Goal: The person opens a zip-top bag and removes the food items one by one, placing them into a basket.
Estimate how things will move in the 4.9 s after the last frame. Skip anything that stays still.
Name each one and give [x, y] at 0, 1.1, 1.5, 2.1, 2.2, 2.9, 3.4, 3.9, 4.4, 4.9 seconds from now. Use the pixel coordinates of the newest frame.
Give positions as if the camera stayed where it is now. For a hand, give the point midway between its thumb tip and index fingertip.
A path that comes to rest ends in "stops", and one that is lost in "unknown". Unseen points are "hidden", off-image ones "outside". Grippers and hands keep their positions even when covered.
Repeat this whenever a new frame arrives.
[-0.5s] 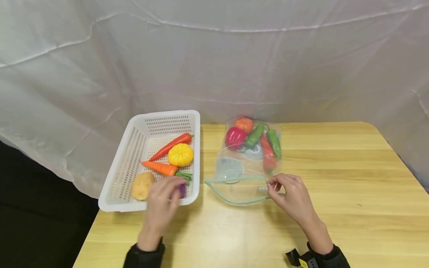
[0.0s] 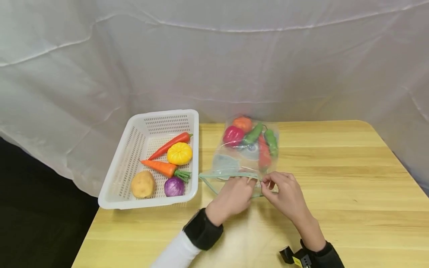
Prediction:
red bell pepper: [233, 136] [234, 135] [235, 135] [240, 139] [242, 141] [248, 166] [239, 204] [217, 209] [168, 178] [163, 174]
left hand: [251, 187] [236, 140] [235, 141] [241, 140] [242, 142] [251, 172] [238, 208] [217, 217] [170, 184] [157, 173]
right hand: [262, 184] [255, 190] [254, 191] [253, 190] [253, 190] [256, 189] [257, 190] stops

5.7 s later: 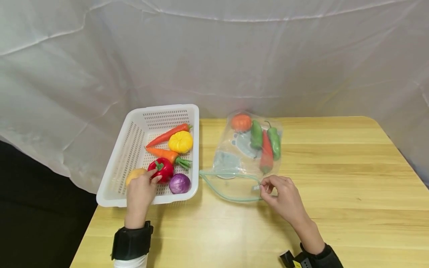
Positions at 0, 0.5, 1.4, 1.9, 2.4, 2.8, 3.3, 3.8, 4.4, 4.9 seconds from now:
long green pepper: [257, 134] [257, 134] [257, 134] [257, 134] [258, 133] [260, 140] [259, 156] [257, 174] [230, 203] [184, 190]
left hand: [156, 174] [154, 173] [235, 193] [261, 163] [262, 145] [261, 146] unknown

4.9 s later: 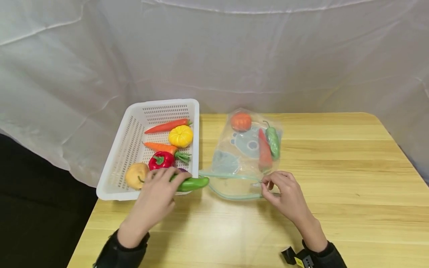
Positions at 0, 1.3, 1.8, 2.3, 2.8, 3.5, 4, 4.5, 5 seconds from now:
long green pepper: [184, 185] [166, 184] stops
large red-orange chili pepper: [265, 150] [265, 150] [265, 150] [265, 150] [265, 150] [265, 147] [262, 152] [261, 170] [252, 188]
left hand: [179, 186] [154, 182] [153, 184] [239, 194] unknown

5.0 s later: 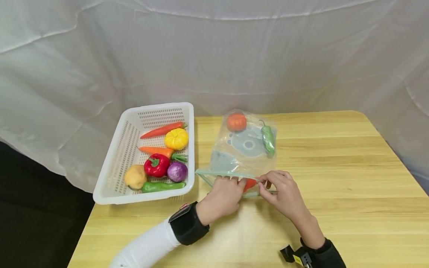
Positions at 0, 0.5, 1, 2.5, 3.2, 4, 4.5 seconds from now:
large red-orange chili pepper: [246, 185] [220, 197] [177, 182] [146, 161] [141, 166] [141, 175] [141, 175]
left hand: [239, 189] [218, 199] [174, 184] [141, 164] [148, 160] [236, 191] [256, 167]

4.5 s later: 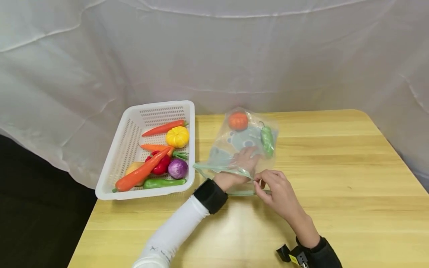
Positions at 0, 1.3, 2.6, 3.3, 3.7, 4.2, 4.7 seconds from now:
clear zip-top bag: [240, 152] [247, 158] [257, 147] [262, 148] stops
small orange pumpkin: [239, 121] [252, 131] [258, 154] [247, 188] [188, 172] [153, 149] [154, 148]
left hand: [256, 165] [252, 136] [261, 164] [247, 191] [192, 176] [157, 152] [155, 155]
right hand: [254, 184] [230, 208] [273, 174] [283, 173] [284, 174] stops

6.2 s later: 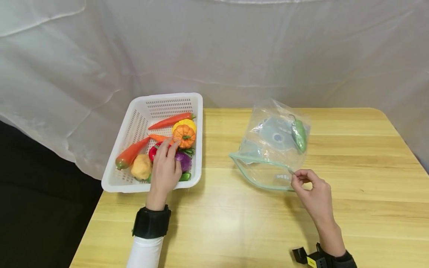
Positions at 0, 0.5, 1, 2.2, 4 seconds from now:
clear zip-top bag: [274, 146] [272, 146] [267, 148] [265, 163] [264, 160]
long green pepper: [299, 135] [299, 135] [299, 135] [292, 168] [268, 184]
left hand: [177, 151] [261, 183] [271, 164] [286, 176] [277, 192]
right hand: [293, 178] [282, 181] [270, 185] [246, 204] [277, 183]

